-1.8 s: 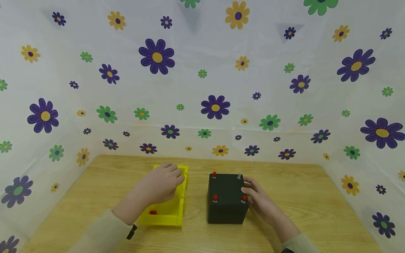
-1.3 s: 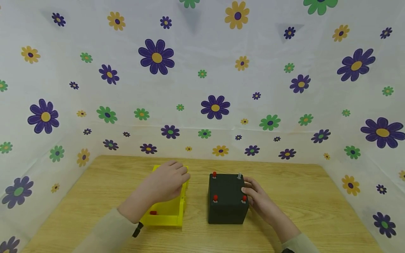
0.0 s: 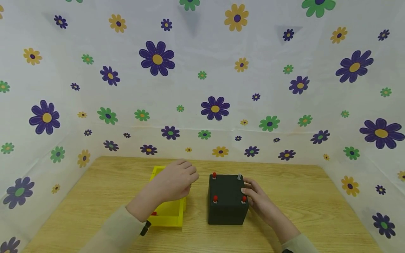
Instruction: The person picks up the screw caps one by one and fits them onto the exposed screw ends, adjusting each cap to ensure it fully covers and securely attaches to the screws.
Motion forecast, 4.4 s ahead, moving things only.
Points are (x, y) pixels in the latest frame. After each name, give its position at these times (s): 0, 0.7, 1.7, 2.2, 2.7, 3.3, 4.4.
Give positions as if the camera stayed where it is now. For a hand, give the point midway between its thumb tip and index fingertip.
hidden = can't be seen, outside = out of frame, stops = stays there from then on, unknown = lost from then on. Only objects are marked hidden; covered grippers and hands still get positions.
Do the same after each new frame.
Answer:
left hand: (188, 178) (190, 177) (197, 175) (200, 175) (204, 175) (208, 175) (216, 173)

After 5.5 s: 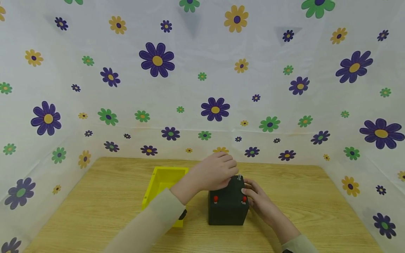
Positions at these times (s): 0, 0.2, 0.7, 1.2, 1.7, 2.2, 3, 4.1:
left hand: (225, 172) (226, 171) (228, 170) (230, 169) (234, 168) (236, 170) (236, 170) (232, 170)

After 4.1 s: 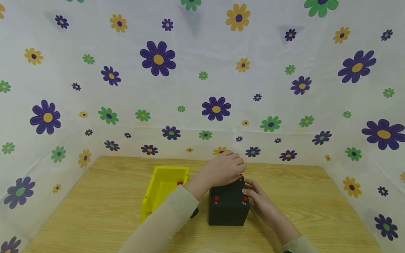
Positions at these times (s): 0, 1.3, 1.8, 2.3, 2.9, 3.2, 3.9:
left hand: (234, 170) (231, 171) (229, 172) (225, 172) (220, 174) (216, 175) (204, 178)

